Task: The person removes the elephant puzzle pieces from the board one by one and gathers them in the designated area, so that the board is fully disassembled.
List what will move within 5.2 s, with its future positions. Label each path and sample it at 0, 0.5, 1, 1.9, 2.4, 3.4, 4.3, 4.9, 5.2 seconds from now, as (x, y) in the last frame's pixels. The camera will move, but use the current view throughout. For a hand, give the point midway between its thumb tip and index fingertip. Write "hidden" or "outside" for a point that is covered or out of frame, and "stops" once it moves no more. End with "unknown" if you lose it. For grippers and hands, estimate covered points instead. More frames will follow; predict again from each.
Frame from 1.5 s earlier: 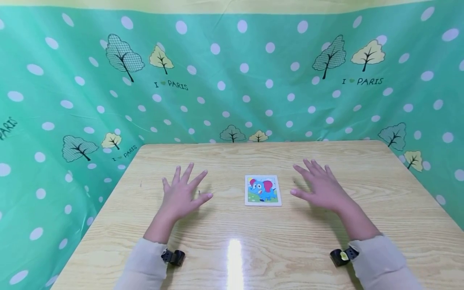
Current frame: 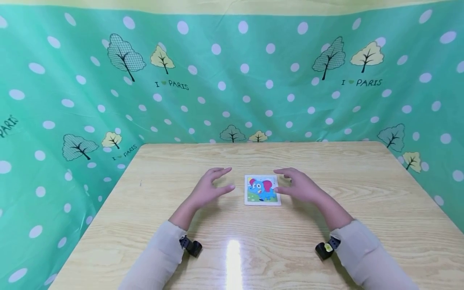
yellow and red elephant-ear puzzle piece: (252, 181) (252, 181) (252, 181) (252, 181) (252, 181) (252, 180) (250, 178) (245, 178) (240, 176)
left hand: (230, 178) (238, 182) (244, 182) (246, 182) (246, 182) (246, 180) (246, 175) (241, 175) (235, 176)
right hand: (273, 181) (268, 187) (261, 189) (257, 190) (257, 189) (255, 189) (257, 189) stops

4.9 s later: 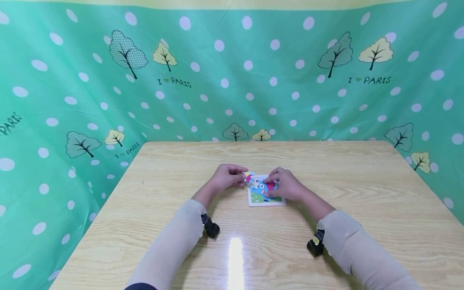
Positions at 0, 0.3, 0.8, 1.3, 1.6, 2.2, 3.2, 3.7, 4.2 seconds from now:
yellow and red elephant-ear puzzle piece: (248, 177) (242, 175) (235, 172) (231, 169) stops
left hand: (244, 175) (238, 175) (229, 172) (225, 170) (223, 170) (222, 169) (240, 183) (245, 189) (252, 190)

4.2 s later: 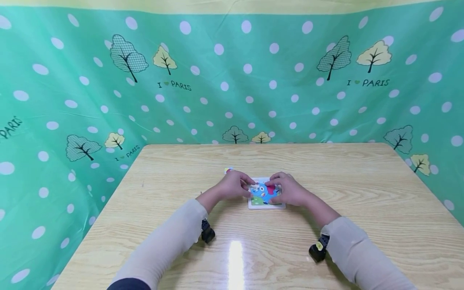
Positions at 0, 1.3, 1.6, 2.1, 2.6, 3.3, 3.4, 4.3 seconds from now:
blue elephant-trunk puzzle piece: (256, 193) (256, 193) (256, 193) (256, 191) (257, 191) (256, 189) (255, 189) (236, 182)
left hand: (252, 192) (251, 195) (251, 194) (251, 191) (252, 189) (251, 186) (249, 186) (231, 183)

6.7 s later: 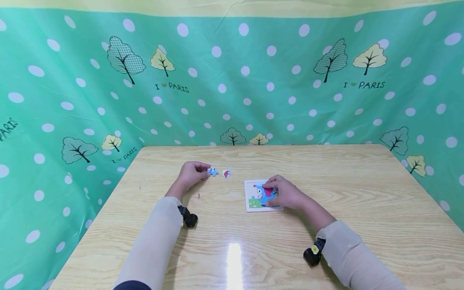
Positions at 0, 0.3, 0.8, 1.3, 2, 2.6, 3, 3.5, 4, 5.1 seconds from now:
left hand: (206, 172) (206, 172) (207, 172) (217, 178) (235, 194) (249, 203) (250, 205) (250, 204) (250, 205) (252, 200)

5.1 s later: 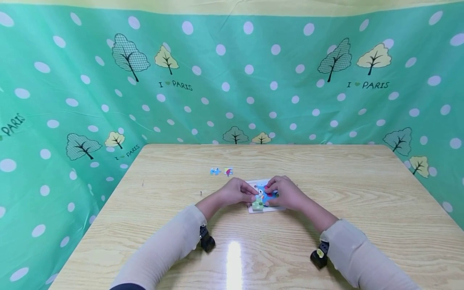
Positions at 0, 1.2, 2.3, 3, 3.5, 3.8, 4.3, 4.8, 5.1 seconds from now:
green grass puzzle piece: (257, 204) (243, 195) (217, 183) (201, 173) stops
left hand: (254, 199) (240, 191) (213, 182) (196, 175) (196, 173) (194, 173) (193, 172) (197, 172) (201, 173)

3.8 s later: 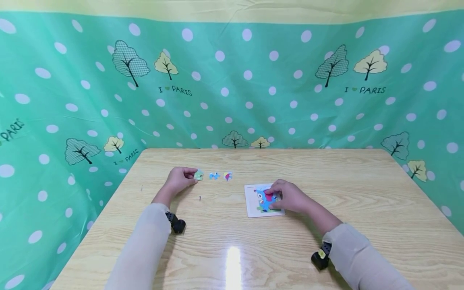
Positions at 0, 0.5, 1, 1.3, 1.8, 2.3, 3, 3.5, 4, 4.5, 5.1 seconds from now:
left hand: (193, 177) (193, 177) (196, 176) (200, 177) (214, 178) (233, 183) (249, 187) (252, 190) stops

